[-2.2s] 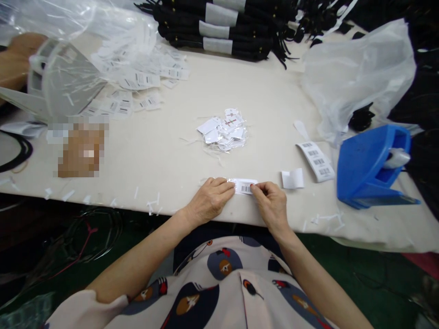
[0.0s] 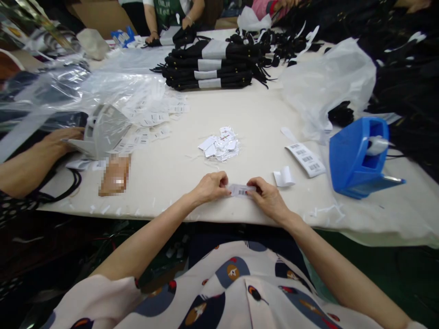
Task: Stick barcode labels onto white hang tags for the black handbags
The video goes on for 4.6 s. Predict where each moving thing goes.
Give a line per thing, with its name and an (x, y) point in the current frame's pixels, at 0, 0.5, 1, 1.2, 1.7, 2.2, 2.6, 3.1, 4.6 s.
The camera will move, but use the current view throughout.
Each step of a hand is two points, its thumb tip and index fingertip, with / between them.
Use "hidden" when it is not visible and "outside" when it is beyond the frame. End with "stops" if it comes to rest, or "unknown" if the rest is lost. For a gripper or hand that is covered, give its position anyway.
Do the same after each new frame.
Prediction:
white hang tag with barcode: (239, 190) (239, 192) (245, 192) (250, 187) (259, 175) (266, 138) (270, 114) stops
left hand: (230, 192)/(227, 188) (240, 191)/(237, 188) (255, 188)/(250, 185) (244, 183)/(241, 186) (227, 172)/(223, 179) (221, 119)/(220, 114) (208, 148)/(202, 141) unknown
right hand: (250, 191)/(248, 186) (252, 188)/(251, 185) (253, 188)/(252, 179) (255, 186)/(255, 183) (271, 170)/(274, 165) unknown

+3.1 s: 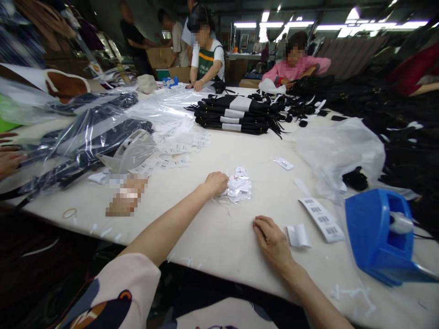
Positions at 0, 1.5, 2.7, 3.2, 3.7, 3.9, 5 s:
curled white label backing strip: (298, 236) (298, 236) (298, 236) (298, 236) (299, 235) (312, 236) (302, 263)
right hand: (258, 227)/(252, 223) (266, 236)/(263, 236) (275, 237)/(275, 244) (274, 237)/(274, 244) (310, 247)/(303, 231) (321, 236)/(315, 229) (303, 268)/(300, 254)

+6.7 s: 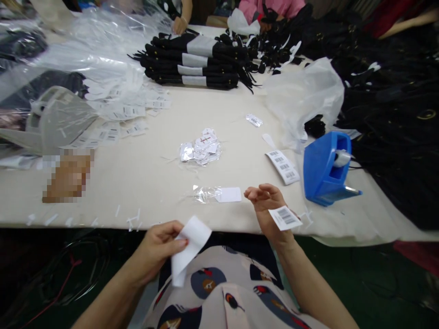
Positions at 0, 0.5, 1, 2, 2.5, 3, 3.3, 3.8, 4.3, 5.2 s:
barcode label: (285, 218) (241, 227) (236, 228) (230, 195) (228, 195) (228, 195) (230, 195) (230, 194) (232, 195) (227, 201)
left hand: (187, 242)/(188, 240) (182, 243)/(184, 245) (230, 230)/(223, 235) (216, 202)/(221, 203) (215, 202)/(220, 203) (217, 203)/(224, 198) (216, 203)/(224, 199) (216, 202)/(221, 199) (213, 198)/(210, 188) (229, 205)/(226, 199)
right hand: (288, 206)/(264, 188) (247, 236)/(255, 196) (241, 223)/(252, 212) (236, 191)/(238, 195) (232, 191)/(236, 195) (234, 191)/(235, 195) (233, 196)/(234, 188) (228, 214)/(224, 199) (234, 198)/(239, 190) (234, 200)/(233, 191)

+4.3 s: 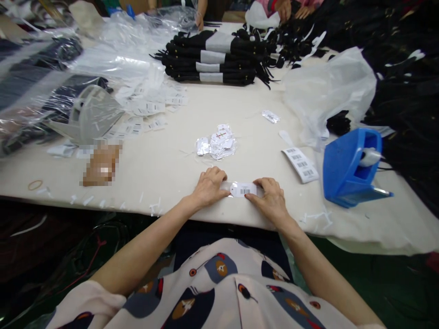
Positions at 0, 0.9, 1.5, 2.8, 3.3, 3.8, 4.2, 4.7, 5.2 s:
white hang tag: (243, 189) (239, 194) (251, 191) (276, 102) stops
white hang tag: hidden hidden hidden hidden hidden (253, 165) (256, 173) (266, 174) (256, 183)
left hand: (228, 191)/(225, 182) (245, 198)/(241, 192) (226, 197)/(223, 201) (228, 142)/(223, 134) (221, 132)/(223, 133) (246, 174)/(249, 153) (248, 176)/(244, 181) (256, 183)/(253, 179) (257, 186)/(257, 185)
right hand: (249, 192)/(253, 185) (250, 194)/(249, 186) (261, 185)/(262, 183) (256, 170)/(251, 167) (256, 169)/(252, 166) (259, 168)/(257, 171) (267, 168)/(265, 168) (261, 175)/(261, 176) (269, 178)/(266, 180)

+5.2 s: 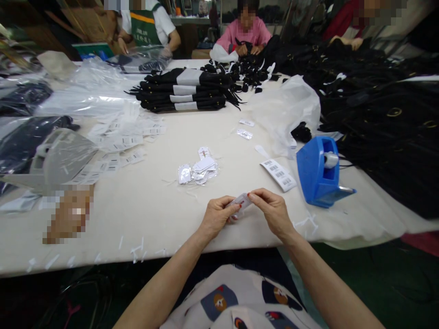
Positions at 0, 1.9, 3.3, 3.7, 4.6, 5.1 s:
white hang tag: (240, 203) (236, 210) (240, 212) stops
strip of barcode labels: (278, 175) (275, 171) (271, 178) (249, 199) (247, 212) (258, 206)
barcode label: hidden hidden hidden (246, 181) (261, 185) (270, 187)
left hand: (241, 206)/(242, 204) (212, 217)/(221, 220) (238, 203)/(239, 195) (248, 202)/(247, 199) (247, 206)/(248, 212) (255, 204)/(255, 210)
right hand: (250, 196)/(248, 199) (272, 183)/(285, 169) (266, 190)/(283, 174) (259, 211)/(265, 190) (252, 208)/(246, 202) (275, 192)/(267, 187)

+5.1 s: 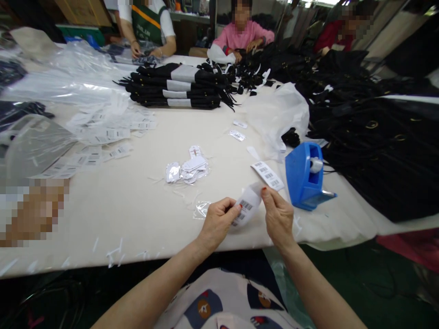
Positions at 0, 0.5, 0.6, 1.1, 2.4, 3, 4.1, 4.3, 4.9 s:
strip of barcode labels: (246, 207) (269, 177) stops
barcode label: (258, 189) (286, 200) (285, 203) (249, 211) (226, 205) (225, 208) (223, 208) (228, 211) (233, 214)
left hand: (242, 205)/(242, 212) (270, 171)/(267, 165) (267, 174)/(264, 175) (243, 210)/(237, 217) (217, 202)/(218, 203) (215, 204)/(216, 205) (215, 204)/(216, 208) (221, 207)/(221, 210) (228, 210)/(227, 213)
right hand: (263, 194)/(256, 189) (287, 203)/(296, 193) (283, 209)/(293, 196) (252, 211)/(259, 205) (240, 209)/(239, 206) (242, 204)/(243, 204) (252, 211)/(250, 214) (271, 231)/(270, 232) (278, 235)/(282, 233)

